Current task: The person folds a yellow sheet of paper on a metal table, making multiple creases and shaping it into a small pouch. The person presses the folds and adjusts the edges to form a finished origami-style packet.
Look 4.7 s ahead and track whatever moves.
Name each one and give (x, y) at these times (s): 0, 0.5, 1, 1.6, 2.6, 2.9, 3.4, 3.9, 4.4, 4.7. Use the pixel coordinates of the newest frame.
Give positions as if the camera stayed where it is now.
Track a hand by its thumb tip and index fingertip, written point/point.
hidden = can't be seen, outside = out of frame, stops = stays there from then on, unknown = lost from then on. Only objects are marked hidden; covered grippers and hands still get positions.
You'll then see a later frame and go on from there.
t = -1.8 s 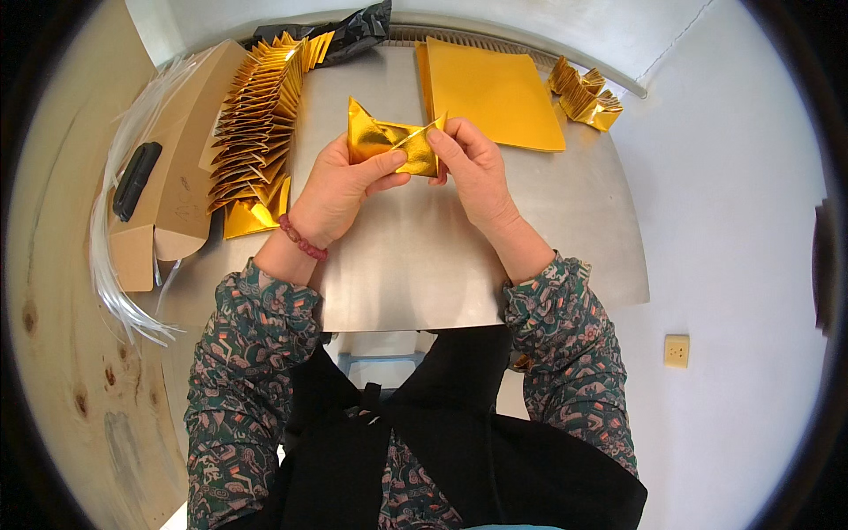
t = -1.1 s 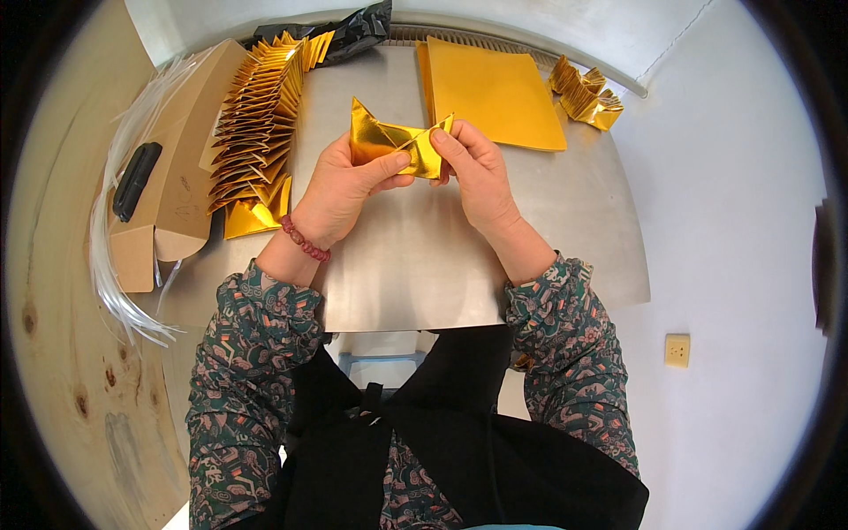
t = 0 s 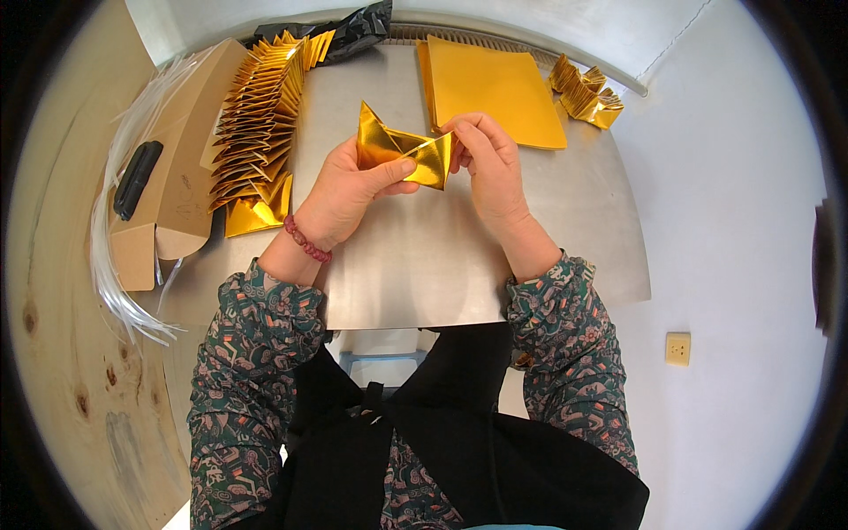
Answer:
folded gold foil paper ingot: (404, 155) (402, 150) (399, 148) (399, 145) (394, 140) (395, 139) (393, 139) (409, 128) stops
left hand: (406, 158)/(410, 142) (404, 154)/(408, 137) (403, 150)/(408, 134) (399, 149)/(403, 133) (394, 143)/(399, 129) (394, 143)/(398, 129) (395, 143)/(398, 129) (373, 119)/(399, 120) (397, 137)/(409, 139) (395, 137)/(403, 136)
right hand: (457, 124)/(443, 134) (445, 125)/(440, 143) (435, 132)/(441, 150) (430, 140)/(435, 155) (422, 147)/(427, 162) (422, 150)/(426, 160) (419, 156)/(426, 161) (429, 146)/(429, 146) stops

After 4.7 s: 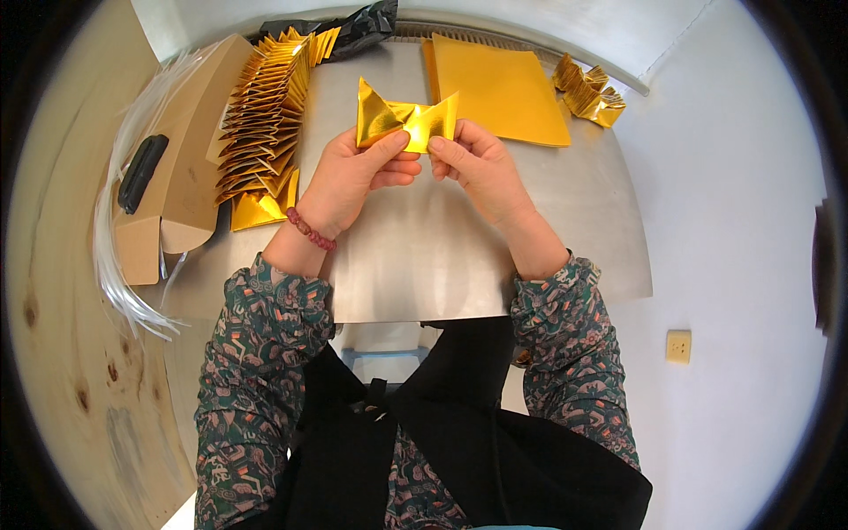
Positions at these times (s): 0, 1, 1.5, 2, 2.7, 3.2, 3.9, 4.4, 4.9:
folded gold foil paper ingot: (407, 125) (399, 121) (410, 130) (415, 136) (418, 141) (414, 133) (410, 130) (405, 129) (403, 127)
left hand: (399, 132)/(408, 131) (393, 130)/(403, 127) (403, 136)/(413, 134) (409, 144)/(419, 139) (415, 150)/(421, 143) (408, 141)/(417, 137) (405, 139)/(415, 136) stops
right hand: (430, 140)/(432, 146) (439, 136)/(439, 146) (447, 129)/(447, 138) (455, 124)/(453, 131) (463, 120)/(457, 123) (439, 138)/(441, 145) (435, 150)/(435, 150) (440, 145)/(446, 161) (443, 140)/(448, 158)

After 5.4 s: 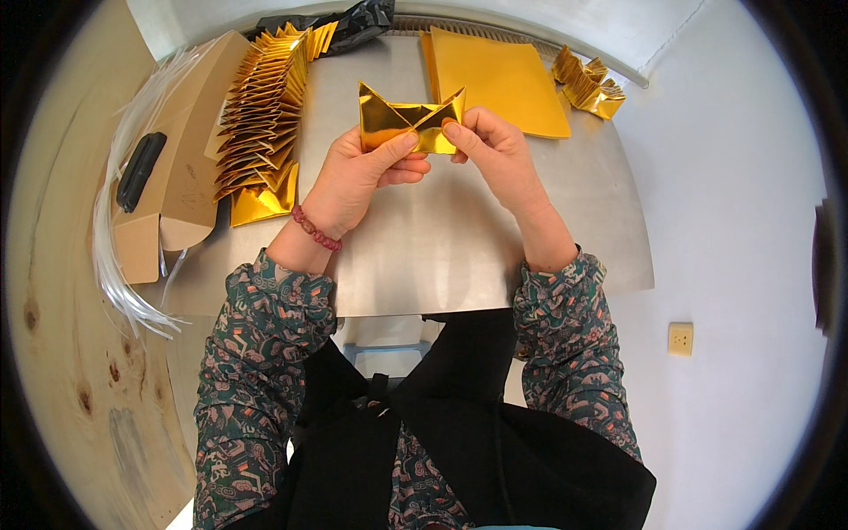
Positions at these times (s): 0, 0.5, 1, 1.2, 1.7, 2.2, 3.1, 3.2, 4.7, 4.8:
folded gold foil paper ingot: (411, 127) (415, 131) (418, 134) (418, 135) (422, 143) (426, 148) (421, 132) stops
left hand: (406, 134)/(418, 132) (411, 138)/(421, 137) (415, 143)/(422, 138) (416, 145)/(422, 139) (418, 149)/(425, 146) (422, 154)/(430, 153) (416, 141)/(425, 141) (417, 141)/(426, 142) (377, 107)/(402, 121) (391, 117)/(409, 125)
right hand: (445, 128)/(449, 141) (454, 122)/(455, 134) (458, 121)/(460, 133) (460, 122)/(463, 135) (467, 116)/(463, 124) (476, 113)/(477, 125) (427, 152)/(424, 147) (428, 152)/(424, 147) (434, 150)/(428, 143) (435, 147)/(427, 139)

